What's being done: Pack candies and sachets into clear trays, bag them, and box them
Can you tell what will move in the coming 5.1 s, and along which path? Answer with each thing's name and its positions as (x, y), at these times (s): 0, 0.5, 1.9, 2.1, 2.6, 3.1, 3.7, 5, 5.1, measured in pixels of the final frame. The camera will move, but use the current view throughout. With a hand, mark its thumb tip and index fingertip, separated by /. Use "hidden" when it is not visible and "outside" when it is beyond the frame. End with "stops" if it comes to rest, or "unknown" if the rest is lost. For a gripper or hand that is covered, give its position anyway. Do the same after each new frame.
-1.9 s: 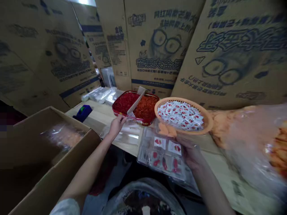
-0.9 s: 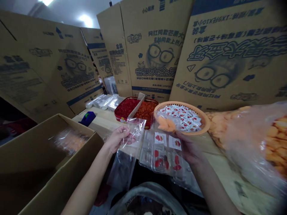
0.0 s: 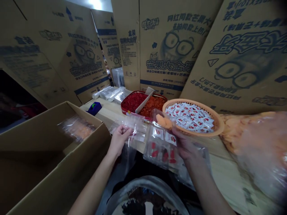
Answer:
clear tray filled with candies and sachets: (163, 140) (157, 143) (155, 146) (160, 142) (158, 109) (159, 109) (152, 119) (142, 180) (141, 186)
clear plastic bag: (129, 143) (127, 138) (134, 150) (133, 149) (141, 147) (139, 151) (136, 154) (142, 176) (141, 181)
left hand: (133, 129)/(130, 130) (148, 137)/(150, 131) (138, 134)/(137, 138) (138, 136)/(133, 138) (143, 145)/(136, 144) (140, 145)/(134, 146) (134, 138)/(130, 141) (138, 147)/(138, 135) (139, 150)/(139, 136)
right hand: (170, 129)/(169, 127) (164, 134)/(165, 132) (163, 136)/(164, 133) (170, 133)/(170, 131) (174, 108)/(173, 107) (173, 109)/(173, 110) (165, 115)/(166, 111) (151, 146)/(151, 144) (151, 150)/(151, 147)

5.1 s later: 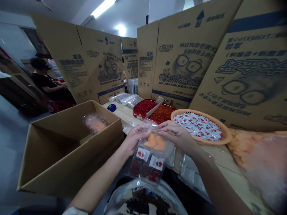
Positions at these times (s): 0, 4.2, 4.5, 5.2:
clear compartment tray: hidden (200, 171) (200, 171) (203, 163)
left hand: (151, 134)/(150, 127) (145, 142)/(145, 141) (172, 155)/(175, 154) (202, 162)/(193, 152)
right hand: (160, 133)/(160, 132) (203, 150)/(199, 148) (201, 149)/(197, 147) (213, 148)/(209, 143)

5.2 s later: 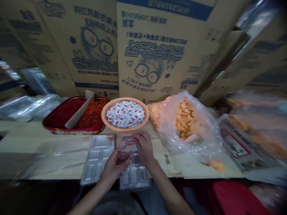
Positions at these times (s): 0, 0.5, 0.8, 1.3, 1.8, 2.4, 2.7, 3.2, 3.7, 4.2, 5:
clear compartment tray: (131, 160) (137, 162) (134, 160) (135, 161) (136, 160) (134, 159) (130, 158) (115, 153) (90, 147) (88, 138) (78, 142)
orange candy piece: hidden hidden hidden (186, 117) (147, 140) (136, 140) (128, 139) (112, 137) (85, 132) (78, 131) (68, 133)
orange candy piece: hidden hidden hidden hidden hidden hidden (159, 124) (120, 134) (94, 127) (86, 126) (75, 129)
white sachet with red print: hidden hidden hidden hidden hidden hidden hidden hidden hidden (115, 111) (72, 144)
left hand: (131, 159)/(126, 147) (134, 155)/(130, 148) (133, 155)/(130, 148) (142, 152)/(139, 145) (144, 157)/(141, 145) (132, 156)/(131, 144) (125, 155)/(126, 144) (112, 155)/(111, 142) (86, 149)/(88, 136) (80, 145)/(80, 135) (71, 153)/(73, 137)
right hand: (135, 139)/(132, 136) (178, 125)/(177, 124) unknown

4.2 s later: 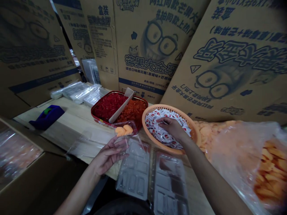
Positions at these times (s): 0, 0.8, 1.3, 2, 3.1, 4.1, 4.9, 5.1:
clear compartment tray: (128, 143) (120, 146) (115, 147) (111, 145) (95, 145) (90, 125) stops
orange candy piece: (120, 131) (113, 132) (108, 134) (101, 135) (84, 135) (78, 121) stops
orange candy piece: (128, 129) (119, 130) (115, 131) (108, 130) (92, 130) (84, 116) stops
white sachet with red print: (160, 121) (114, 145) (109, 147) (105, 148) (87, 147) (84, 128) stops
white sachet with red print: hidden (128, 139) (120, 145) (115, 142) (101, 137) (93, 120) stops
small red candies: hidden hidden hidden hidden hidden (102, 110) (93, 124) (88, 131)
left hand: (121, 149)/(120, 136) (114, 156)/(115, 137) (108, 159)/(110, 138) (106, 160)/(105, 138) (84, 154)/(83, 140) (85, 133)/(80, 123) (85, 131)/(82, 121) (84, 129)/(83, 121)
right hand: (159, 124)/(159, 123) (125, 135)/(120, 134) (118, 141)/(113, 142) (123, 137)/(119, 134) (110, 118)/(107, 118) (101, 112)/(102, 110) (96, 123)/(96, 123) (90, 131)/(87, 131)

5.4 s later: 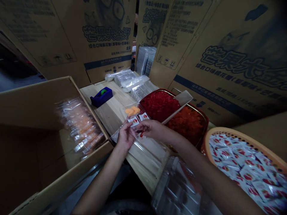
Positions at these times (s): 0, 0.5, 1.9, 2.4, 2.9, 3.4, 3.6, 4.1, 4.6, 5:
small red candies: (140, 133) (139, 134) (141, 130) (142, 127) (141, 127) (140, 127) (142, 126) (142, 127) (141, 127) (144, 129)
right hand: (144, 134)/(136, 131) (140, 134)/(137, 134) (147, 124)/(146, 126) (163, 120)/(161, 117) (162, 111)/(159, 111) (152, 111)/(150, 111) (164, 120)/(163, 116) (160, 111)/(156, 111) (156, 114)/(152, 111) (190, 145)/(182, 144)

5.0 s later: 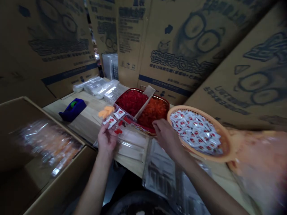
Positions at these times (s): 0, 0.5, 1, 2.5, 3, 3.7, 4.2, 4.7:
clear compartment tray: (114, 119) (123, 141) (123, 152) (174, 172) (186, 170) (203, 154) (226, 123) (208, 127)
clear tray lid: (160, 169) (160, 169) (162, 171) (173, 168) (184, 168) (202, 153) (240, 127) (220, 132)
orange candy piece: (103, 114) (111, 131) (114, 141) (173, 146) (187, 146) (209, 138) (255, 108) (231, 113)
orange candy piece: (109, 110) (120, 128) (123, 138) (184, 152) (199, 153) (222, 148) (267, 123) (244, 127)
white sachet with red print: (110, 122) (116, 144) (115, 155) (166, 161) (177, 159) (193, 146) (223, 109) (201, 117)
white sachet with red print: (119, 113) (130, 137) (131, 149) (185, 171) (197, 173) (211, 164) (234, 135) (212, 139)
small red candies: (121, 127) (129, 153) (127, 168) (171, 187) (180, 184) (187, 168) (198, 129) (183, 139)
clear plastic bag: hidden hidden hidden (124, 145) (127, 142) (142, 134) (154, 159) (155, 177)
left hand: (110, 124)/(107, 116) (114, 147)/(115, 135) (114, 158)/(116, 145) (138, 136)/(138, 132) (138, 133)/(135, 131) (145, 128)/(141, 131) (158, 167)/(146, 163) (156, 172)/(144, 167)
right hand: (156, 126)/(152, 128) (163, 145)/(160, 140) (167, 144)/(164, 141) (184, 163)/(183, 157) (197, 163)/(195, 159) (214, 156)/(212, 151) (250, 126)/(243, 120) (226, 132)/(223, 124)

